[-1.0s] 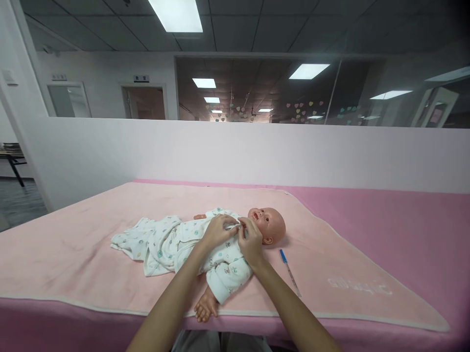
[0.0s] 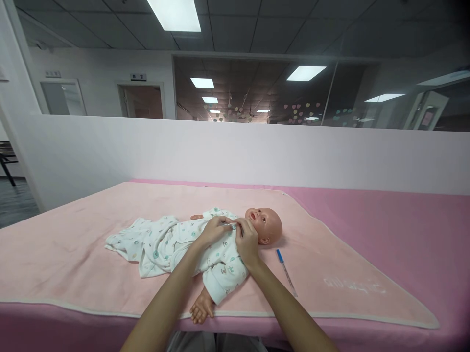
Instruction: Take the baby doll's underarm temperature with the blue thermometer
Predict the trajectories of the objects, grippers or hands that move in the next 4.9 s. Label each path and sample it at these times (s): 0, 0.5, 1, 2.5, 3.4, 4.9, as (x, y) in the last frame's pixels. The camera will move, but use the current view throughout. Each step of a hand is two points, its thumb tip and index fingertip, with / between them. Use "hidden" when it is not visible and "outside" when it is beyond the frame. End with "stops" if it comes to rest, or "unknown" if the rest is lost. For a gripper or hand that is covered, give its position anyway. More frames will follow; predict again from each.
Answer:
left hand: (233, 226)/(236, 224) (227, 222)/(234, 219) (222, 215)/(227, 216) (213, 232)/(216, 232) (199, 237)/(204, 235) (196, 240)/(203, 233)
right hand: (241, 224)/(232, 224) (240, 225)/(233, 223) (236, 228)/(228, 223) (226, 229)/(223, 229) (205, 236)/(203, 236) (207, 231)/(206, 234)

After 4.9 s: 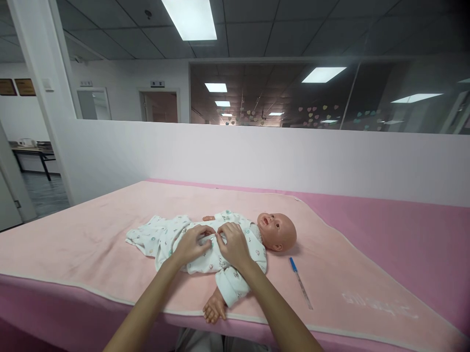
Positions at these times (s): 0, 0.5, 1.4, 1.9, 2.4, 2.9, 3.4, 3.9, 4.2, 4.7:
left hand: (209, 242)/(216, 234) (208, 241)/(215, 228) (209, 235)/(212, 237) (209, 241)/(213, 238) (210, 242)/(214, 240) (210, 243)/(213, 241) (211, 244)/(213, 241) (211, 243)/(214, 241) (210, 234)/(212, 232) (233, 234)/(240, 230)
right hand: (220, 234)/(218, 236) (220, 234)/(218, 236) (219, 234)/(219, 236) (219, 234)/(218, 236) (219, 234)/(219, 237) (219, 234)/(219, 237) (220, 235)/(218, 237) (220, 234)/(218, 237) (248, 241)/(245, 237) (304, 286)/(300, 291)

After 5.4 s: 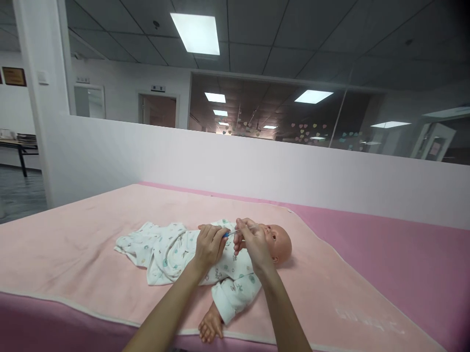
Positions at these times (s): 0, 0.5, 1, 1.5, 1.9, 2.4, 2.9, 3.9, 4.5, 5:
blue-tipped thermometer: (236, 232) (243, 206) (266, 207) (260, 257) (294, 291) stops
left hand: (224, 237)/(230, 231) (221, 230)/(224, 232) (223, 232)/(225, 238) (222, 233)/(225, 237) (245, 230)/(245, 232) (245, 240)/(247, 242) (241, 237)/(243, 240) (241, 240)/(248, 239) (240, 240)/(246, 242) (243, 241)/(249, 240)
right hand: (237, 221)/(234, 231) (254, 185)/(252, 205) (251, 205)/(251, 230) (251, 249)/(251, 271) (291, 294)/(278, 291) (292, 271)/(275, 257) (248, 238)/(238, 231) (249, 244)/(242, 233) (248, 245)/(241, 230) (249, 243)/(244, 229)

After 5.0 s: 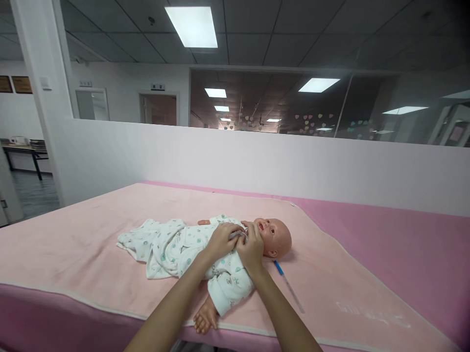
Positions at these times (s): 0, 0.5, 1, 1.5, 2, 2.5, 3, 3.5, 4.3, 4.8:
left hand: (239, 236)/(246, 234) (239, 233)/(239, 235) (228, 236)/(229, 240) (223, 234)/(223, 240) (222, 243)/(226, 242) (223, 240)/(225, 242) (221, 242)/(226, 239) (221, 242)/(226, 242) (223, 240)/(226, 239) (222, 240)/(226, 239)
right hand: (246, 237)/(240, 223) (246, 236)/(240, 226) (241, 239)/(234, 233) (238, 236)/(235, 239) stops

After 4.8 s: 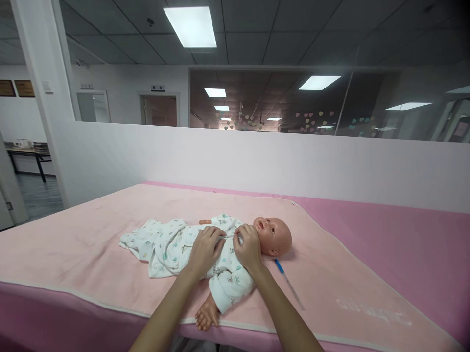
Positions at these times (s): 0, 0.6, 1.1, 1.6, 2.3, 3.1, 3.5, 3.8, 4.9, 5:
blue-tipped thermometer: (289, 284) (289, 284) (289, 284) (289, 284) (289, 284) (296, 287) (253, 235) (235, 223) (235, 227) (234, 228)
left hand: (223, 240)/(227, 238) (218, 238)/(220, 239) (205, 244)/(210, 245) (204, 245)/(209, 246) (208, 243)/(212, 238) (241, 234)/(243, 230) (229, 217)/(230, 222) (231, 218)/(231, 224) (223, 219)/(214, 224) (223, 220)/(214, 225)
right hand: (239, 234)/(236, 238) (240, 234)/(236, 236) (240, 233)/(236, 237) (240, 233)/(236, 237) (241, 234)/(237, 236) (312, 300)/(309, 300) (268, 238)/(264, 236) (243, 224)/(239, 224) (242, 228)/(236, 225) (241, 228)/(235, 225)

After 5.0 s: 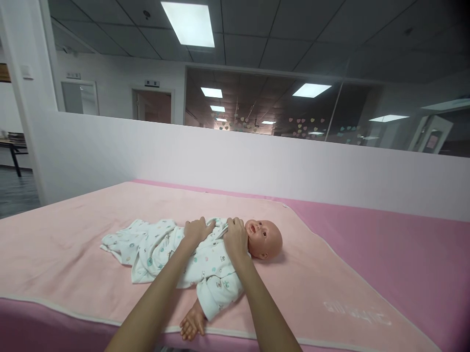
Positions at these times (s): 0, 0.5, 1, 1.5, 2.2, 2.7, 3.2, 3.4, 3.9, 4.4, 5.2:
right hand: (232, 230)/(226, 227) (236, 229)/(230, 235) (274, 220)/(268, 221) (272, 219)/(274, 229) (272, 225)/(265, 226) stops

